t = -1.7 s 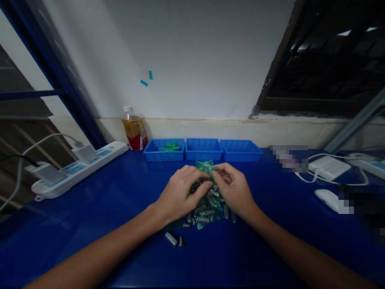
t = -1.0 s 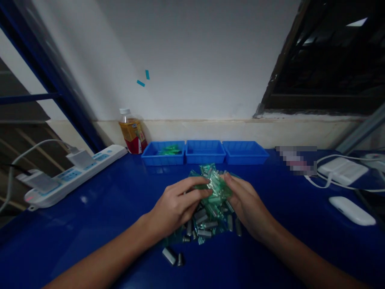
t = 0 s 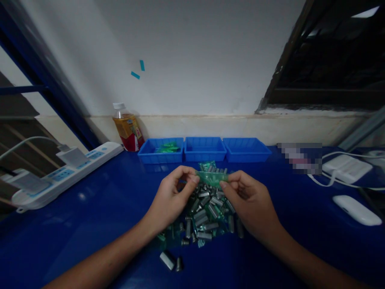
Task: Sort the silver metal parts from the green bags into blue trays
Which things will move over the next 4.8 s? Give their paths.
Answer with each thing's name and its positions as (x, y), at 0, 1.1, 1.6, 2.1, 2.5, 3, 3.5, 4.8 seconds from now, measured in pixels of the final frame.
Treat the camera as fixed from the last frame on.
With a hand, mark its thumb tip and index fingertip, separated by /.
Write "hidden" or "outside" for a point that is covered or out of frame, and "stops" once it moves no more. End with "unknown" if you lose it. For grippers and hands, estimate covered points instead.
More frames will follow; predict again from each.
small green plastic bag: (211, 178) (206, 176) (167, 144) hidden hidden hidden hidden hidden
small green plastic bag: hidden hidden hidden hidden (197, 171) (214, 182) (205, 173) (220, 189)
left hand: (199, 176)/(197, 179) (195, 175)/(201, 187) (164, 145)/(165, 152) (188, 180)/(187, 181) (184, 174)/(186, 175) (202, 183)/(204, 194) (196, 176)/(196, 177) (199, 187)/(205, 189)
right hand: (220, 183)/(224, 191) (222, 186)/(216, 186) (217, 193)/(209, 188) (210, 198)/(204, 198) (209, 195)/(205, 193) (216, 185)/(210, 179) (220, 181)/(212, 183) (227, 175)/(221, 177)

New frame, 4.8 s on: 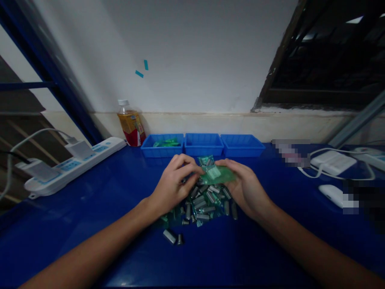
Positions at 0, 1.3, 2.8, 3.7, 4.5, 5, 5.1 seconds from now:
small green plastic bag: (217, 174) (204, 168) hidden hidden hidden hidden hidden
small green plastic bag: hidden hidden (195, 163) (200, 170) (207, 171) stops
left hand: (198, 173)/(203, 175) (200, 168)/(200, 178) (190, 166)/(191, 168) (195, 159)/(196, 168) (201, 170)/(199, 169) (204, 171)/(199, 177) (204, 172)/(202, 176)
right hand: (223, 162)/(218, 165) (212, 177)/(203, 170) (205, 180)/(203, 181) (217, 178)/(202, 171) (208, 178)/(208, 178) (211, 175)/(213, 178) (211, 175)/(215, 180)

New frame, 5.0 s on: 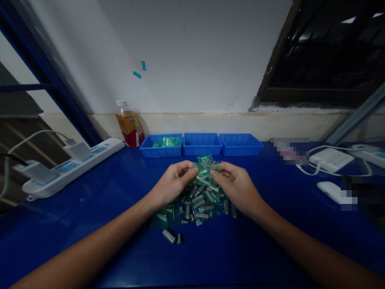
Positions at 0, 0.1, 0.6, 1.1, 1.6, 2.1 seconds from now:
small green plastic bag: (206, 169) (204, 169) (202, 173) (201, 173) (201, 174) (202, 179)
left hand: (202, 170)/(198, 176) (202, 171)/(200, 175) (206, 175)/(204, 175) (205, 174)/(202, 178) (204, 173)/(202, 176) (208, 177)/(206, 181)
right hand: (209, 173)/(211, 177) (209, 173)/(213, 179) (206, 178)/(207, 181) (207, 177)/(210, 186) (209, 175)/(206, 175) (208, 180)/(209, 182)

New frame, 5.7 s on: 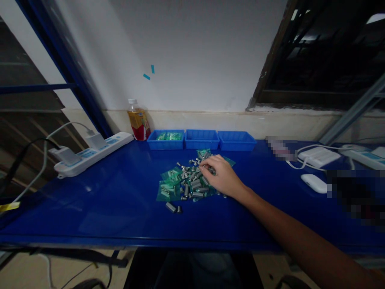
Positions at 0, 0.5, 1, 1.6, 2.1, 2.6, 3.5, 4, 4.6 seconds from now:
small silver screw: hidden hidden (197, 157) (190, 153) (191, 154) (226, 138) hidden hidden hidden
right hand: (201, 167)/(200, 170) (201, 169)/(199, 170) (200, 164)/(198, 160) (191, 152)/(193, 160) (193, 153)/(192, 154) (227, 138)/(228, 140) (217, 131)/(218, 133) (215, 132)/(216, 136) (186, 158)/(187, 156)

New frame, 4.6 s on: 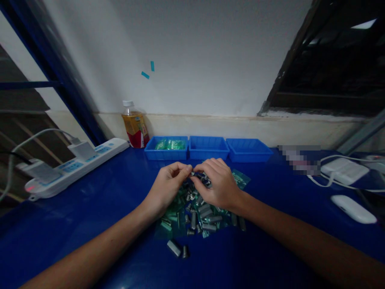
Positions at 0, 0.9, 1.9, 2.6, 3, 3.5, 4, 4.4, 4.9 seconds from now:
small silver screw: hidden hidden (190, 177) (201, 177) (201, 177) (230, 149) hidden hidden hidden
small silver screw: hidden hidden hidden hidden hidden hidden (190, 185) (195, 187) (240, 148)
left hand: (195, 167)/(191, 176) (189, 168)/(190, 177) (189, 179)/(189, 179) (198, 183)/(202, 178) (198, 180)/(199, 180) (188, 188)/(193, 188) (187, 187)/(188, 187) (196, 186)/(193, 192) (185, 199)/(192, 200)
right hand: (194, 177)/(195, 174) (195, 175)/(192, 166) (233, 152)/(234, 153) (203, 183)/(204, 185) (203, 184)/(202, 175) (231, 152)/(231, 154) (226, 158)/(228, 153) (198, 193)/(196, 189) (241, 148)/(243, 152)

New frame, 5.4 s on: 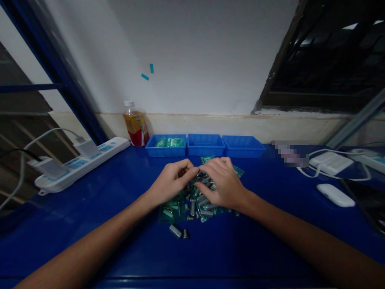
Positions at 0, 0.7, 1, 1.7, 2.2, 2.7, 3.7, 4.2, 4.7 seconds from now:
small silver screw: (199, 169) (201, 173) (199, 170) (230, 142) hidden hidden hidden hidden hidden
small silver screw: hidden hidden hidden hidden hidden (199, 174) (199, 174) (201, 175) (234, 144)
left hand: (200, 169)/(192, 178) (198, 180)/(203, 176) (196, 171)/(197, 173) (185, 182)/(190, 180) (187, 187)/(191, 188) (197, 178)/(205, 169) (197, 178)/(199, 175) (198, 175)/(200, 179) (187, 185)/(186, 184)
right hand: (198, 180)/(199, 170) (200, 175)/(208, 187) (201, 175)/(199, 170) (232, 142)/(234, 146) (228, 144)/(230, 147) (218, 157)/(218, 153) (204, 177)/(201, 181) (203, 175)/(201, 174) (235, 145)/(237, 149)

